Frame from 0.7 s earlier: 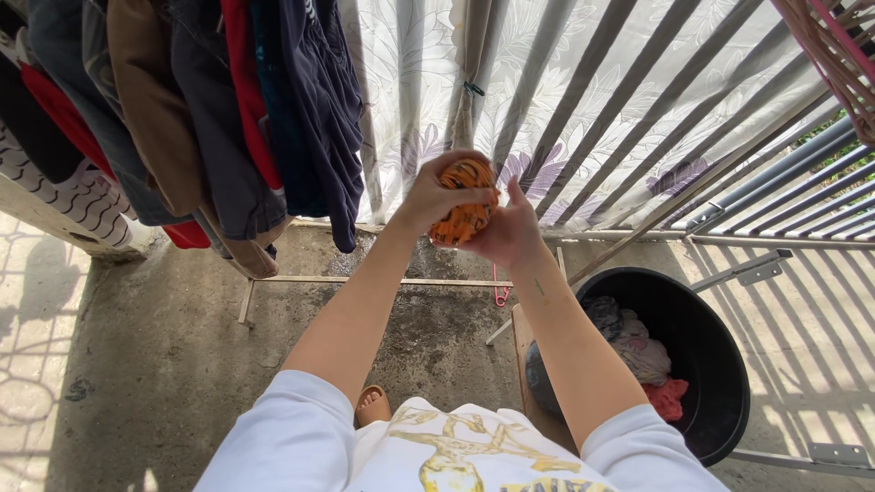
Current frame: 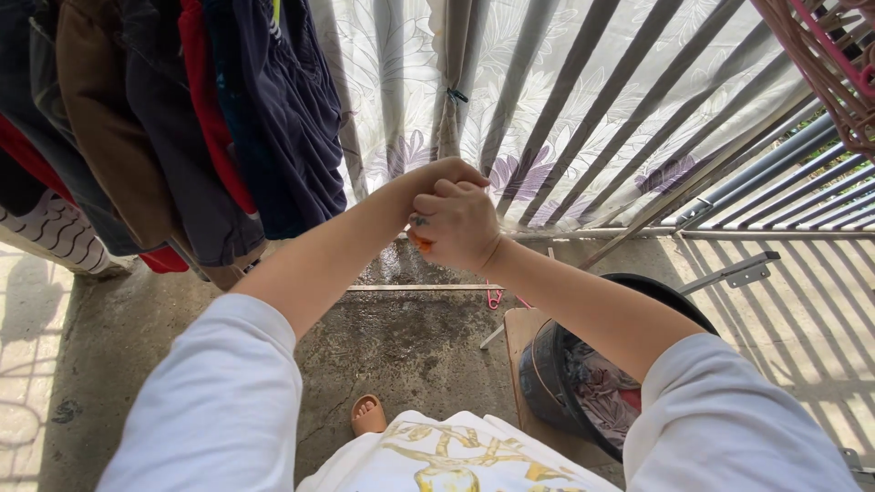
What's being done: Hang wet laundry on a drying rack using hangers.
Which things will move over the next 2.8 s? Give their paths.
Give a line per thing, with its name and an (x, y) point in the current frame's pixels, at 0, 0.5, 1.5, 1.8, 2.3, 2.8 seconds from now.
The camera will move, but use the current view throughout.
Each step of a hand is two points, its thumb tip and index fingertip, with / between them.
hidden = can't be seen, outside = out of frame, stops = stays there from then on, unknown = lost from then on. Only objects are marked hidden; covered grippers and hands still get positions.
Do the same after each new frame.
orange tiger-striped garment: (424, 235) (461, 219) (534, 188) (556, 191) (612, 185) (628, 172)
left hand: (485, 178)/(483, 188) (489, 190)/(471, 202) (477, 156)/(524, 166) (553, 189)/(552, 148) (627, 162)/(614, 154) (647, 141)/(634, 128)
right hand: (416, 229)/(423, 231) (404, 218)/(399, 207) (585, 156)/(561, 150) (578, 133)/(562, 127) (813, 82)/(826, 67) (835, 31)/(849, 28)

